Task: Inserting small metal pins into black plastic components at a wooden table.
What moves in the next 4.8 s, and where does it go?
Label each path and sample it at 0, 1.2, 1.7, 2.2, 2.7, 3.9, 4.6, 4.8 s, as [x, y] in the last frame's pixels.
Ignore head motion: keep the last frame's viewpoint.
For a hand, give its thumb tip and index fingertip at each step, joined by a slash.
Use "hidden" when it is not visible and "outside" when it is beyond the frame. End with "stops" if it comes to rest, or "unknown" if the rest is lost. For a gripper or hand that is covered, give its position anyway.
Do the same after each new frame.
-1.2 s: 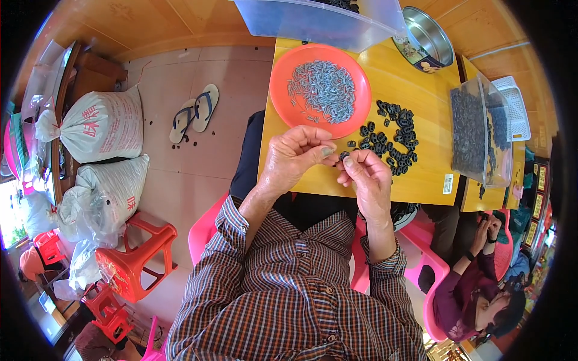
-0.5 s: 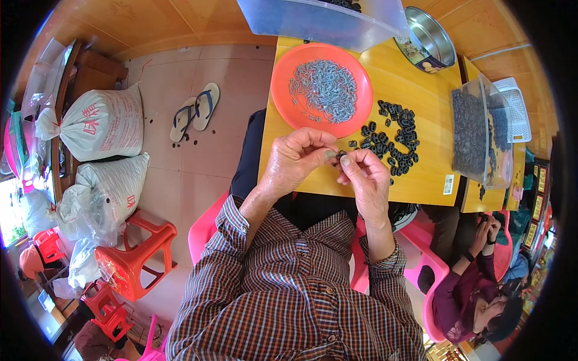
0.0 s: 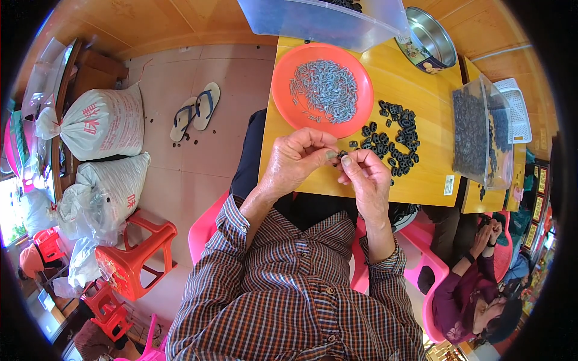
small black plastic insert: [343, 154] [340, 161] [351, 168] [348, 172] [357, 171] stops
small metal pin: [338, 155] hidden [345, 168] hidden hidden [348, 166] stops
left hand: [329, 152]/[332, 142] [329, 160]/[332, 153] [337, 165]/[342, 158] [338, 171]/[340, 171] [331, 165]/[333, 153] [331, 163]/[343, 151] [330, 160]/[341, 153] [335, 166]/[342, 154]
right hand: [348, 159]/[345, 162] [343, 167]/[344, 170] [356, 173]/[353, 177] [351, 177]/[350, 179] [361, 175]/[358, 179] stops

